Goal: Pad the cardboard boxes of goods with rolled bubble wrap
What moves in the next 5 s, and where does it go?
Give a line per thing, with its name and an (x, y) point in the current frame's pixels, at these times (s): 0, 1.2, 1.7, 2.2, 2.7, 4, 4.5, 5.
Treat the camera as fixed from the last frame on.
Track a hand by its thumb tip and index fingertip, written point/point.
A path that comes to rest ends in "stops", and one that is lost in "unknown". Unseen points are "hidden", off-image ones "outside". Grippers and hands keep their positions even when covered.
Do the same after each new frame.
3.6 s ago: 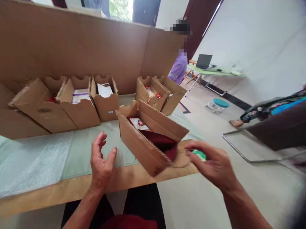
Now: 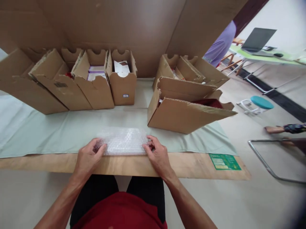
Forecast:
bubble wrap sheet: (124, 141) (122, 146) (125, 147) (126, 147) (124, 148) (162, 161) outside (198, 111)
left hand: (105, 144)/(103, 141) (99, 135)/(101, 122) (125, 172)/(131, 163) (123, 148)/(126, 142) (115, 158)/(120, 152) (153, 164)/(158, 155) (168, 114)/(174, 116) (165, 120)/(173, 121)
right hand: (144, 144)/(144, 137) (144, 152)/(144, 144) (137, 160)/(134, 150) (135, 156)/(133, 148) (131, 154)/(124, 152) (159, 167)/(155, 149) outside (201, 112)/(194, 110)

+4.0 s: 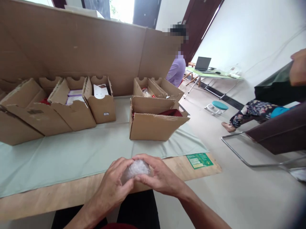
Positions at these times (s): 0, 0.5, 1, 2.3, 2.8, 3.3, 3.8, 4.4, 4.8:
cardboard box with red packets: (155, 120) (155, 120) (155, 120) (155, 121) (91, 143) (110, 149) (138, 128) (137, 123) (136, 118)
bubble wrap sheet: (136, 169) (204, 110) (163, 122) hidden (123, 94) stops
left hand: (132, 175)/(136, 165) (139, 126)/(144, 127) (138, 132)/(144, 131) (142, 125)/(135, 114) (68, 155)/(66, 146) (81, 173)/(81, 168) (117, 123)/(116, 113) (108, 111)/(106, 96) (125, 130)/(122, 118)
right hand: (137, 177)/(132, 160) (206, 108)/(213, 99) (166, 121)/(162, 120) (170, 127)/(168, 120) (124, 149)/(127, 131) (137, 167)/(141, 147) (139, 172)/(144, 154) (134, 168)/(134, 151) (136, 153)/(135, 137)

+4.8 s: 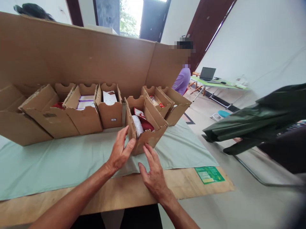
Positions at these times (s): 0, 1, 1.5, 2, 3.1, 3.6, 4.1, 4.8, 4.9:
cardboard box with red packets: (144, 126) (138, 110) (137, 108) (136, 102) stops
cardboard box with white carton: (110, 107) (110, 107) (110, 107) (110, 107) (136, 149) (116, 155) (128, 148) (100, 160) (96, 158)
left hand: (133, 138)/(130, 125) (133, 125)/(128, 114) (132, 124)/(127, 112) (103, 185)/(109, 172) (112, 170)/(103, 153) (92, 167)/(84, 160) (97, 184)/(87, 169) (79, 184)/(72, 171) (73, 183)/(65, 172)
right hand: (142, 162)/(143, 145) (174, 120)/(178, 113) (175, 120)/(179, 116) (119, 112)/(117, 98) (161, 177)/(165, 157) (149, 189)/(161, 164) (146, 168)/(150, 150) (136, 183)/(141, 154) (134, 183)/(138, 154)

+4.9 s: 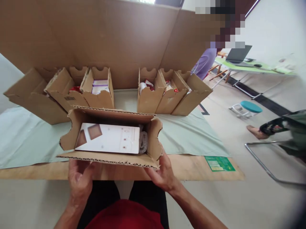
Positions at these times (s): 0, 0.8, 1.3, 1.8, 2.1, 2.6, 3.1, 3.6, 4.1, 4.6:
cardboard box with white carton: (114, 140) (125, 132) (126, 129) (128, 129) (118, 124) (114, 128) (152, 123) (147, 124) (162, 116) (162, 114)
long bubble wrap sheet: (143, 141) (147, 134) (148, 125) (211, 145) (211, 145) (211, 145) (211, 145) (211, 145) (211, 145) (209, 151)
left hand: (96, 158)/(88, 148) (105, 146)/(98, 138) (105, 143)/(101, 137) (110, 143)/(102, 134) (105, 140)/(97, 130) (102, 145)/(95, 136) (131, 139)/(124, 129) (133, 140)/(125, 127) (146, 128)/(138, 114) (146, 160)/(144, 152)
right hand: (147, 163)/(152, 139) (154, 134)/(153, 139) (151, 121)/(155, 127) (183, 144)/(181, 134) (141, 138)/(142, 129) (142, 146)/(142, 134) (167, 140)/(169, 132) (171, 141)/(173, 128) (183, 134)/(186, 123) (195, 153)/(189, 151)

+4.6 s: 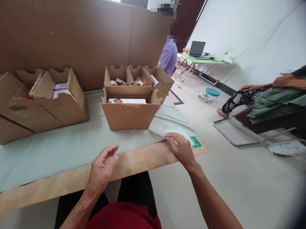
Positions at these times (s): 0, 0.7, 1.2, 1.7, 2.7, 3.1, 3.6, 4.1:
long bubble wrap sheet: (171, 132) (95, 190) (87, 192) (95, 165) (94, 155) (101, 154) (99, 159) (108, 151)
left hand: (120, 154)/(119, 148) (96, 153)/(98, 149) (89, 161)/(91, 162) (52, 163)/(51, 165) (81, 160)/(84, 148) (73, 187)/(74, 164) (68, 194)/(71, 173) (62, 165)/(62, 168)
right hand: (165, 136)/(161, 136) (107, 157)/(112, 162) (83, 166)/(97, 163) (93, 130)/(90, 121) (109, 152)/(105, 143) (140, 167)/(139, 150) (139, 167)/(133, 167) (144, 151)/(147, 140)

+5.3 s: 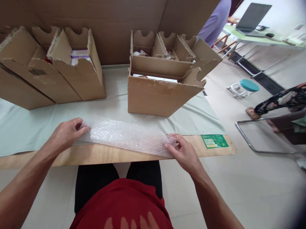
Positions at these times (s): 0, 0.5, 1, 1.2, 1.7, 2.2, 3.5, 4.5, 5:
long bubble wrap sheet: (128, 137) (127, 146) (120, 133) (119, 125) (115, 125) (112, 130) (111, 133) (204, 65) (190, 84)
left hand: (89, 126)/(81, 131) (110, 101)/(111, 99) (114, 154)/(118, 146) (112, 141)/(113, 135) (108, 143)/(105, 132) (106, 149)/(109, 148) (102, 144)/(102, 135) (154, 97)/(163, 79) (154, 100)/(160, 84)
right hand: (165, 143)/(169, 145) (140, 171)/(145, 153) (135, 149)/(131, 141) (129, 134)/(134, 117) (122, 147)/(115, 137) (121, 140)/(117, 137) (116, 134)/(112, 132) (212, 62)/(224, 44) (197, 77)/(196, 78)

